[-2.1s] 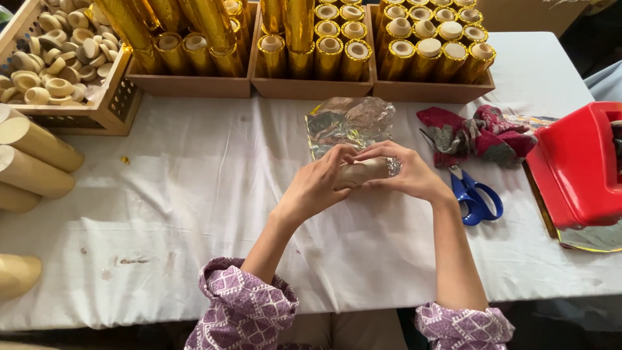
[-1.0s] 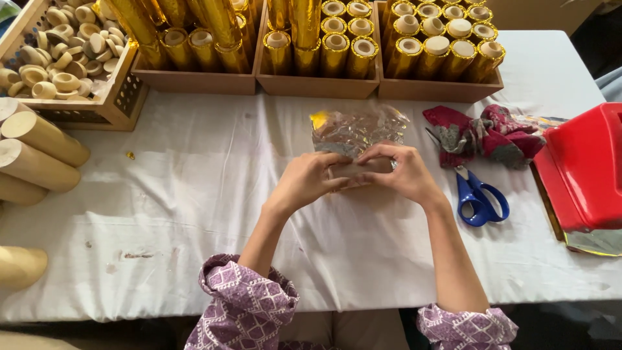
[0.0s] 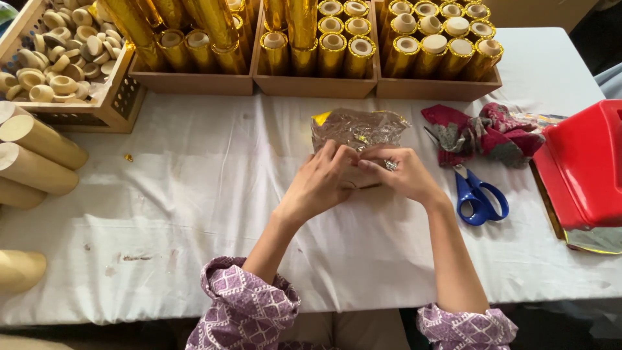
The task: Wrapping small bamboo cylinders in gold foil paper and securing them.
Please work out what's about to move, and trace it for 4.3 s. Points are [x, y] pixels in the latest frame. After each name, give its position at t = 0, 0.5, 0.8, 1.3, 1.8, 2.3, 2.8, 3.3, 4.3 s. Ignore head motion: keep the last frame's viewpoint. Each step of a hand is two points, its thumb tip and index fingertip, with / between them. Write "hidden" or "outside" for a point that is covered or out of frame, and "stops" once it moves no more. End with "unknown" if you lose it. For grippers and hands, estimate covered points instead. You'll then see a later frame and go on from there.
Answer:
gold foil sheet with silver backing: [359, 142] [357, 138] [352, 138] [356, 135] [354, 139] [358, 146] [362, 150] [365, 154] [360, 155]
left hand: [351, 191]/[353, 159] [348, 186]/[345, 155] [351, 192]/[346, 160] [345, 187]/[343, 162] [344, 185]/[343, 161] [344, 188]/[339, 156] [347, 191]/[343, 168] [348, 184]/[346, 162] [341, 185]/[344, 157]
right hand: [363, 169]/[360, 161] [363, 189]/[357, 156] [361, 183]/[357, 155] [360, 177]/[360, 166] [355, 176]/[360, 157] [354, 180]/[355, 164] [354, 172]/[356, 162] [383, 154]/[385, 153] [364, 186]/[361, 156]

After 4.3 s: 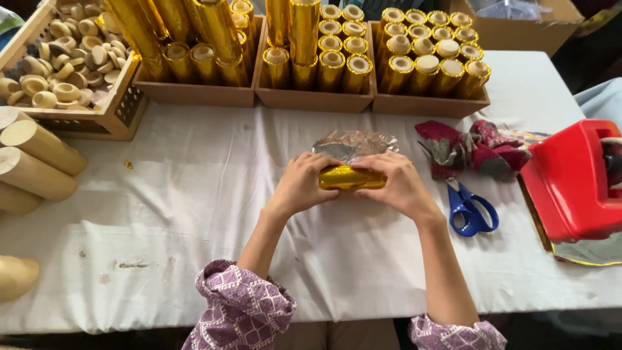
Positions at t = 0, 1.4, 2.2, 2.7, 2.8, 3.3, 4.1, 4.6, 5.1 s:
small bamboo cylinder: [352, 177] [346, 179] [341, 179] [346, 176] [347, 175] [346, 173] [354, 168] [356, 166] [362, 166]
gold foil sheet with silver backing: [354, 163] [347, 173] [341, 177] [346, 176] [347, 175] [346, 173] [357, 168] [359, 166] [365, 166]
left hand: [336, 192]/[339, 166] [342, 176]/[319, 125] [336, 172]/[339, 163] [340, 187]/[339, 171] [340, 185]/[340, 169] [340, 179]/[339, 162] stops
right hand: [358, 193]/[355, 164] [360, 191]/[356, 162] [354, 181]/[351, 165] [355, 176]/[355, 169] [355, 176]/[355, 168] [355, 185]/[355, 160] [381, 161]/[393, 161] [395, 162]/[390, 155] [401, 142]/[411, 131]

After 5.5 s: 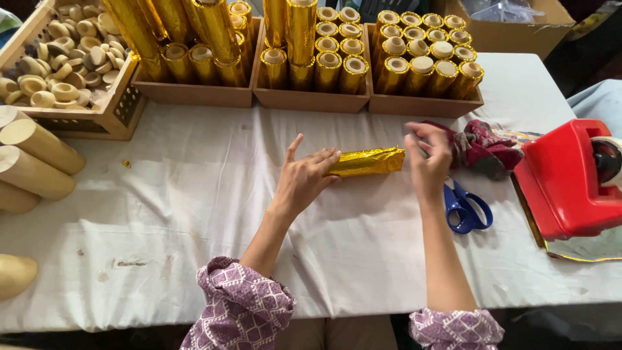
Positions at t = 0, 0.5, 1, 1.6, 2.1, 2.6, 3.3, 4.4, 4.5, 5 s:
small bamboo cylinder: [362, 162] [347, 164] [347, 166] [361, 167] [362, 169] [364, 169] [364, 170] [361, 166] stops
gold foil sheet with silver backing: [364, 162] [347, 164] [347, 166] [365, 166] [366, 168] [368, 168] [368, 169] [365, 165] stops
right hand: [412, 139]/[418, 125] [356, 180]/[352, 151] [360, 180]/[356, 156] [596, 182]/[591, 182] outside outside outside outside outside outside

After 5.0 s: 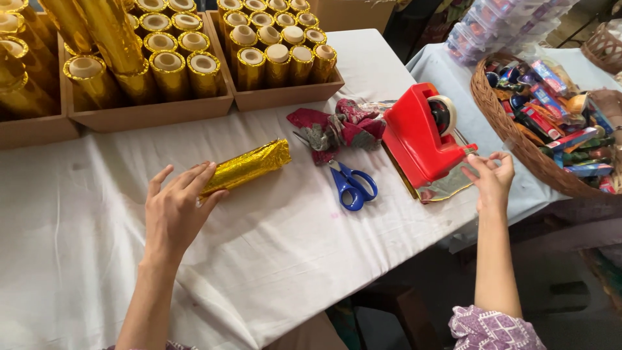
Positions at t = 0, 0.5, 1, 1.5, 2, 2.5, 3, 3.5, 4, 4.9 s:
small bamboo cylinder: [238, 169] [241, 167] [242, 171] [240, 172] [235, 167] [238, 155] [233, 155] [234, 161] [237, 179] [240, 178]
gold foil sheet with silver backing: [243, 167] [245, 166] [246, 169] [245, 170] [238, 164] [242, 152] [237, 150] [237, 157] [237, 179] [240, 178]
left hand: [225, 192]/[212, 165] [228, 191]/[216, 163] [229, 192]/[216, 164] [229, 193]/[214, 166] [232, 192]/[215, 171] [231, 186]/[225, 169] [223, 191]/[233, 170] [229, 190]/[223, 172] [234, 194]/[215, 178] [222, 180]/[215, 181]
right hand: [472, 157]/[491, 155] [470, 154]/[491, 156] [474, 157]/[497, 155] [467, 168]/[485, 170] [273, 140]/[283, 134] [253, 151]/[268, 148] [253, 153]/[268, 155] [251, 155]/[262, 153] [242, 163]/[249, 157] [232, 178]/[234, 169]

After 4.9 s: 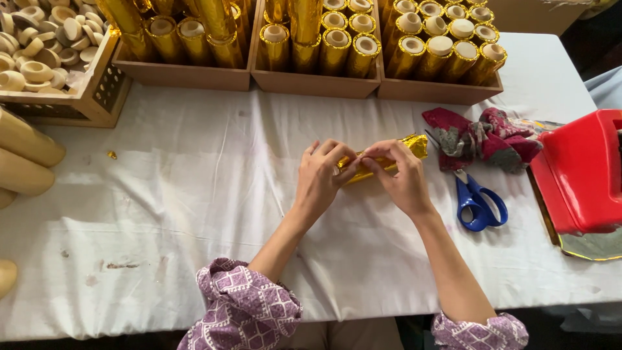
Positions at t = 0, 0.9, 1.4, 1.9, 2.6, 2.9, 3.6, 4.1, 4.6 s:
small bamboo cylinder: [374, 162] [373, 162] [372, 163] [374, 149] [373, 142] [373, 142] [372, 131] [383, 132] [391, 125]
gold foil sheet with silver backing: [374, 162] [373, 162] [372, 163] [377, 148] [376, 140] [376, 140] [375, 129] [387, 130] [394, 123]
left hand: [358, 160]/[351, 158] [358, 161]/[352, 158] [364, 175]/[357, 152] [358, 169]/[352, 152] [356, 167]/[359, 149] [358, 167]/[361, 150] [358, 161]/[355, 152] [363, 162]/[359, 155] [368, 167]/[367, 160]
right hand: [366, 161]/[371, 153] [367, 162]/[369, 155] [384, 147]/[384, 147] [393, 142]/[391, 146] [378, 147]/[377, 152] [379, 147]/[379, 153] [375, 145]/[383, 143] [382, 143]/[395, 133] [392, 140]/[404, 127]

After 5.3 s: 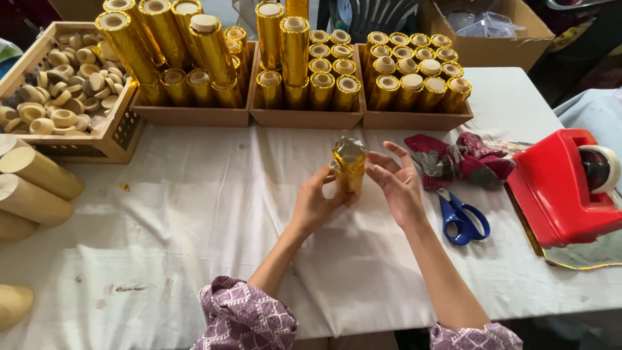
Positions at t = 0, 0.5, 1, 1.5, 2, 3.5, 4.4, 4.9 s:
small bamboo cylinder: [349, 172] [360, 169] [368, 168] [368, 177] [364, 179] [350, 197] stops
gold foil sheet with silver backing: [349, 169] [362, 167] [371, 166] [371, 174] [367, 175] [350, 197] stops
left hand: [354, 197]/[342, 167] [359, 198]/[337, 150] [361, 206]/[345, 161] [359, 208]/[351, 174] [358, 210]/[351, 180] [356, 182]/[345, 153] [349, 179]/[346, 172] [357, 187]/[343, 144]
right hand: [377, 168]/[387, 143] [355, 192]/[359, 160] [365, 187]/[369, 154] [371, 173]/[367, 159] [366, 185]/[368, 156] [358, 180]/[358, 167] [362, 168]/[356, 165] [359, 175]/[358, 166]

